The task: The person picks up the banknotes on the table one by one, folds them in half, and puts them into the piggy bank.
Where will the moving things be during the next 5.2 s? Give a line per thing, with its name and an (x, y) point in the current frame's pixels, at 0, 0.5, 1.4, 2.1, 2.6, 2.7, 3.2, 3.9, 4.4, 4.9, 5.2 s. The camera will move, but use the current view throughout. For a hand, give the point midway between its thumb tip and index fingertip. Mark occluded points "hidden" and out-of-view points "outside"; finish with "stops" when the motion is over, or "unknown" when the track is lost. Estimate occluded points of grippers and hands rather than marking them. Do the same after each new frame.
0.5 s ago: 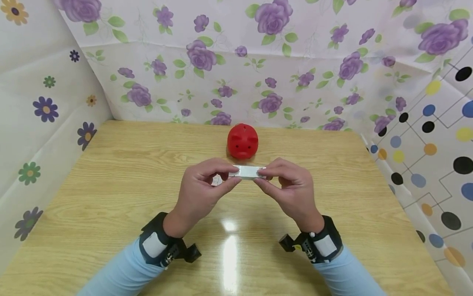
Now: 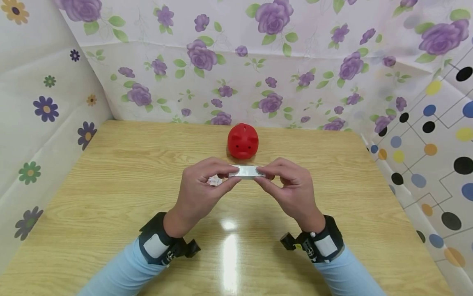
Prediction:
pale green banknote: (247, 172) (247, 172) (247, 174) (250, 183) (249, 184) (249, 183) (248, 181) (247, 179) (251, 179) stops
left hand: (237, 175) (237, 175) (236, 175) (243, 181) (243, 184) (243, 184) (241, 181) (237, 178) (242, 180) stops
right hand: (254, 176) (254, 177) (253, 178) (246, 183) (245, 185) (245, 185) (249, 182) (252, 179) (249, 180) stops

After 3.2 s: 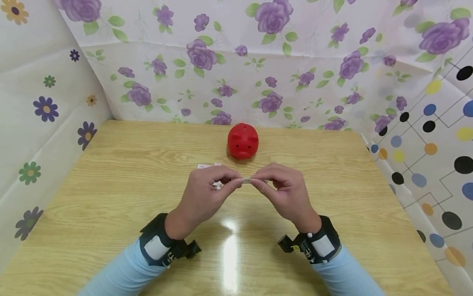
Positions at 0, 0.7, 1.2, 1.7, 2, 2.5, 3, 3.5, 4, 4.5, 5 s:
left hand: (241, 181) (236, 178) (242, 180) (242, 178) (243, 179) (239, 175) (238, 175) (236, 173) (238, 177) stops

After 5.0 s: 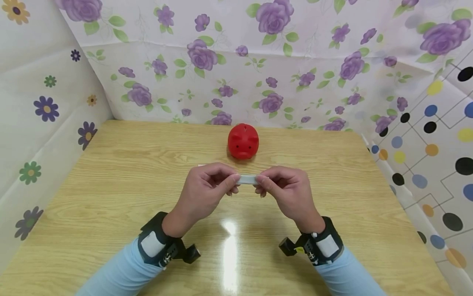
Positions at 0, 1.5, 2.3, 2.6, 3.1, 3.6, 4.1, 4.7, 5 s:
pale green banknote: (248, 179) (250, 182) (250, 180) (249, 179) (249, 176) (247, 174) (257, 153) (251, 127) (250, 123)
left hand: (237, 178) (244, 183) (243, 181) (241, 178) (239, 176) (237, 172) (229, 152) (241, 135) (246, 137)
right hand: (254, 179) (249, 181) (249, 179) (251, 177) (253, 175) (254, 173) (261, 156) (255, 124) (253, 119)

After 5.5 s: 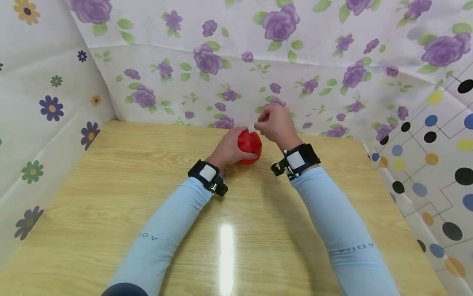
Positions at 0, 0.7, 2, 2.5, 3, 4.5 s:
pink banknote: (219, 179) (219, 179) (219, 179) (219, 179) (216, 184) (258, 169)
left hand: (248, 142) (249, 142) (237, 141) (214, 166) (214, 181) (223, 162)
right hand: (254, 124) (246, 127) (245, 137) (218, 169) (214, 178) (265, 166)

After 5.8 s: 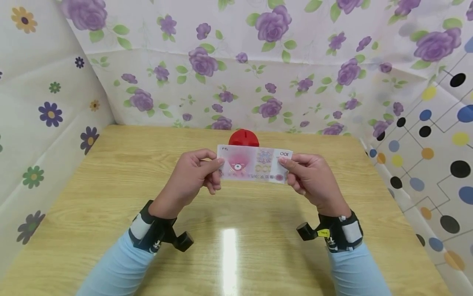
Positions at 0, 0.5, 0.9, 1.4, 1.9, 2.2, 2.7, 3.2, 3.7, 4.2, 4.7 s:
pink banknote: (253, 164) (252, 161) (249, 159) (246, 171) (242, 188) (243, 188) (250, 168) (248, 168) (250, 167) (249, 181) (248, 182)
left hand: (221, 163) (220, 157) (219, 153) (225, 159) (231, 169) (232, 167) (235, 169) (234, 169) (235, 166) (231, 169) (235, 170)
right hand: (277, 161) (277, 158) (274, 154) (265, 166) (250, 185) (248, 186) (254, 167) (254, 170) (260, 167) (266, 169) (257, 172)

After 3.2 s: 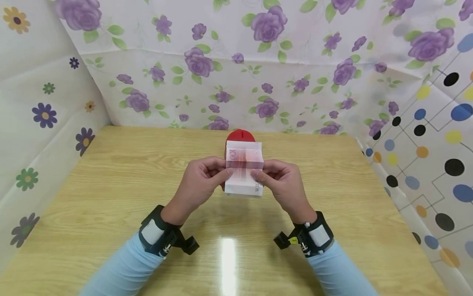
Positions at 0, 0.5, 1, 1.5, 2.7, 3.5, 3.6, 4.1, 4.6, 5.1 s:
pink banknote: (244, 168) (246, 167) (245, 182) (244, 182) (246, 191) (245, 187) (244, 185) (244, 180) (244, 172) (247, 184)
left hand: (230, 170) (231, 166) (227, 170) (232, 170) (239, 180) (232, 174) (232, 174) (235, 174) (245, 181) (235, 171)
right hand: (250, 170) (257, 167) (262, 169) (253, 172) (245, 181) (251, 173) (252, 173) (254, 168) (240, 173) (247, 174)

